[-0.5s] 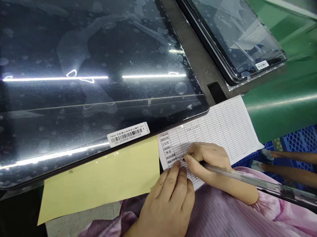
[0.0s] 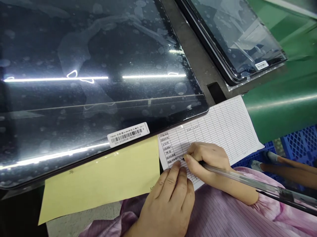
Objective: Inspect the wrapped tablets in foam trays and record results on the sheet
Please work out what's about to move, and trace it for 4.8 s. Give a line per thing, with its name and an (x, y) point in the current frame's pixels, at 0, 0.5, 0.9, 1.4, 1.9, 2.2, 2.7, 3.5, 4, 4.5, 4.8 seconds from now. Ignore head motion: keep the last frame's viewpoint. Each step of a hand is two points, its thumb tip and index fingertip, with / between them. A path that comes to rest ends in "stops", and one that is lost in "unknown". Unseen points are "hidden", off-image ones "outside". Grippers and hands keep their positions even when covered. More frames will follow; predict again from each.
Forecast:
clear ballpoint pen: (248, 181) (247, 181) (249, 181) (257, 172) (277, 148) (284, 153) (302, 157) (279, 150) (283, 152) (282, 154) (283, 144)
white record sheet: (210, 136) (210, 136) (210, 136) (210, 136) (210, 136) (210, 136) (215, 143) (218, 144) stops
left hand: (188, 197)/(190, 179) (188, 198)/(190, 180) (189, 197)/(190, 179) (191, 198)/(190, 181) (194, 194)/(190, 180) (199, 190)/(195, 177) (213, 177)/(210, 163) (226, 175)/(218, 159) (227, 174)/(218, 157) (223, 174)/(218, 158) (227, 175)/(218, 159)
right hand: (186, 155)/(203, 171) (186, 156)/(204, 171) (188, 156)/(204, 172) (192, 156)/(210, 170) (227, 136)/(234, 147) (231, 139)/(233, 145) (251, 139)/(244, 135) (218, 138)/(225, 146) (221, 137)/(232, 151) (220, 137)/(228, 152) (223, 137)/(234, 148)

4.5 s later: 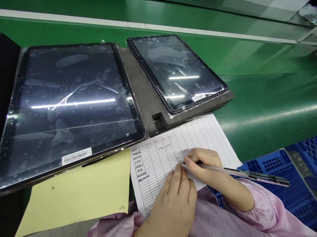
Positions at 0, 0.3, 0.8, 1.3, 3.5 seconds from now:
clear ballpoint pen: (236, 173) (238, 163) (241, 161) (309, 163) hidden
left hand: (192, 195)/(191, 178) (194, 196)/(191, 179) (192, 203)/(190, 188) outside unknown
right hand: (185, 157)/(194, 171) (190, 156)/(200, 168) (198, 154)/(207, 162) (269, 134)/(260, 138) unknown

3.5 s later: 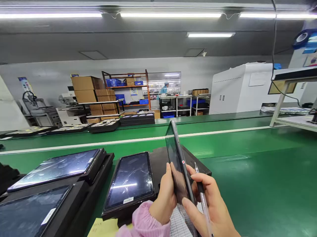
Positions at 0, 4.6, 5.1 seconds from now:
clear ballpoint pen: (204, 201) (205, 202) (183, 187)
right hand: (186, 198)/(189, 180) (181, 198)/(189, 212) unknown

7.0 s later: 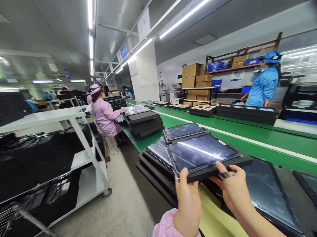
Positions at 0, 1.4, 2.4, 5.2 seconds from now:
clear ballpoint pen: (227, 174) outside (278, 160) hidden
black foam tray: (196, 140) (306, 187) outside outside
film-wrapped tablet: (184, 131) (238, 160) (245, 161) (215, 224)
film-wrapped tablet: (202, 152) outside outside outside
left hand: (186, 169)/(182, 164) (224, 165)/(219, 159) (249, 179)/(235, 159) (210, 203)/(207, 213)
right hand: (216, 163)/(232, 167) outside (274, 162)/(287, 160) unknown

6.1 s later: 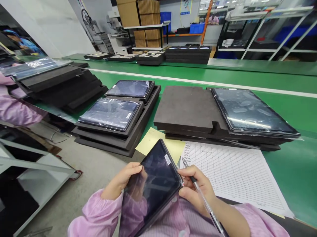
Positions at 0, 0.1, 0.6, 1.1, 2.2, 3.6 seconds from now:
clear ballpoint pen: (203, 197) (202, 197) (195, 199) (194, 199) (203, 201) (200, 201)
film-wrapped tablet: (149, 190) (149, 190) (149, 195) (151, 195) (146, 205) (146, 205)
left hand: (144, 168)/(143, 175) (145, 168)/(144, 175) (150, 175)/(148, 182) (151, 180)/(150, 185) (142, 183)/(141, 192) (146, 186)/(143, 194)
right hand: (179, 194)/(177, 176) (179, 196)/(176, 178) (168, 191)/(170, 178) (166, 189)/(169, 177) (177, 194)/(175, 187) (175, 190)/(174, 187)

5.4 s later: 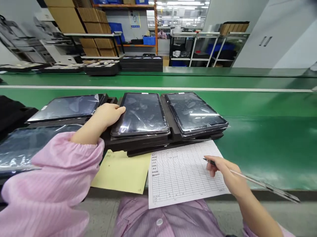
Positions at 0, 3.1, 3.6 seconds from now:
film-wrapped tablet: (194, 112) (228, 145) (216, 143)

